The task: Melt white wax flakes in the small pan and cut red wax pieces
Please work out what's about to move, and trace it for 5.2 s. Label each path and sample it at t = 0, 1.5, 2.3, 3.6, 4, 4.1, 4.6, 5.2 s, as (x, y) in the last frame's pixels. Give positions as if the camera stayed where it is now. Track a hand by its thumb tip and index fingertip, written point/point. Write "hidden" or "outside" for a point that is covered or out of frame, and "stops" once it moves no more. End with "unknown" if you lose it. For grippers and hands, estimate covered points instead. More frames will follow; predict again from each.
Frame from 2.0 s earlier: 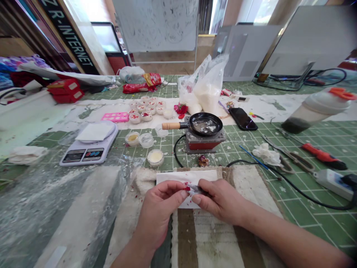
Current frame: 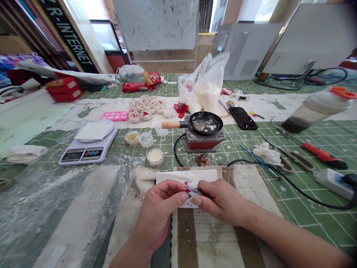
metal thread snips: (198, 191) (238, 176) hidden hidden hidden hidden hidden hidden
small red wax piece: (187, 191) hidden (188, 164) stops
white paper sheet: (187, 181) (187, 181) (187, 182) (183, 185) (148, 165) (142, 158) (145, 147) (166, 182)
left hand: (189, 194)/(185, 190) (176, 159)/(180, 160) (166, 182)/(172, 175) (159, 174)/(154, 182) (122, 160)/(115, 165) (116, 154)/(109, 157) (133, 159)/(128, 158) (126, 183)/(125, 183)
right hand: (194, 200)/(202, 201) (241, 185)/(235, 172) (231, 197)/(224, 188) (215, 190)/(210, 185) (178, 161)/(173, 158) (171, 152)/(167, 150) (168, 160)/(158, 153) (207, 176)/(202, 167)

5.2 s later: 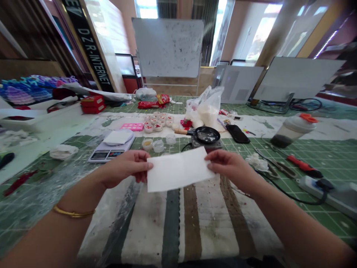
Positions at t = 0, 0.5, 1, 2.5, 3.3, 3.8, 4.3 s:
white paper sheet: (180, 170) (209, 201) stops
small clear cup of white wax: (166, 159) (166, 159) (168, 157) (196, 175) stops
thin blue brush: (252, 167) (256, 169) (245, 154) (224, 163) (225, 162) stops
left hand: (154, 167)/(151, 170) (166, 165)/(160, 157) (171, 160)/(164, 155) (196, 183)/(194, 165) stops
right hand: (208, 167)/(204, 162) (259, 165)/(259, 167) (251, 158)/(246, 156) (221, 163)/(224, 158) (224, 163)/(226, 158) (227, 162)/(228, 158) (227, 162)/(228, 158)

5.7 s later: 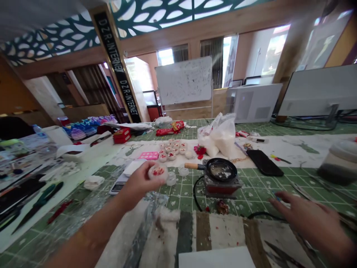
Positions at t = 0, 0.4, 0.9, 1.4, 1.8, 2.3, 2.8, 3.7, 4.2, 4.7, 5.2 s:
small clear cup of white wax: (158, 173) (175, 153) hidden hidden hidden hidden hidden hidden hidden hidden hidden
thin blue brush: hidden hidden hidden (291, 211) (289, 213) (289, 196) (265, 154) (235, 169) (235, 170) (238, 172) (232, 171)
left hand: (165, 179)/(162, 168) (178, 153)/(176, 150) (181, 151)/(178, 147) (162, 137)/(161, 141) (169, 153)/(166, 151) (193, 165)/(189, 164) (198, 167)/(190, 176) (200, 170)/(190, 181) stops

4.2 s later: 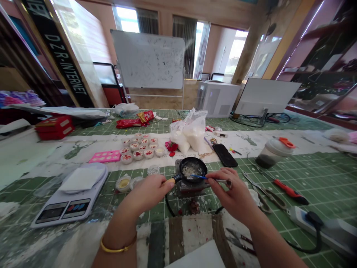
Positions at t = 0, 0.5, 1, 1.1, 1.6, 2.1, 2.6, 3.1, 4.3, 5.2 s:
thin blue brush: (210, 177) (212, 177) (207, 177) (211, 174) (213, 170) (211, 171) (210, 172) (208, 173) (217, 164) (222, 161)
left hand: (175, 180)/(163, 194) (175, 180)/(163, 194) (175, 181)/(163, 194) (175, 181)/(162, 194) (175, 180)/(162, 195) (175, 181)/(162, 195) (175, 181)/(162, 195) (176, 182)/(163, 196) (185, 181)/(177, 197) (184, 187)/(188, 200)
right hand: (211, 181)/(206, 180) (212, 179)/(207, 177) (208, 180)/(202, 175) (210, 175)/(205, 173) (212, 171)/(208, 169) (211, 172)/(206, 170) (208, 173)/(203, 170) (209, 175)/(203, 171) (221, 162)/(217, 163) (227, 158)/(226, 164)

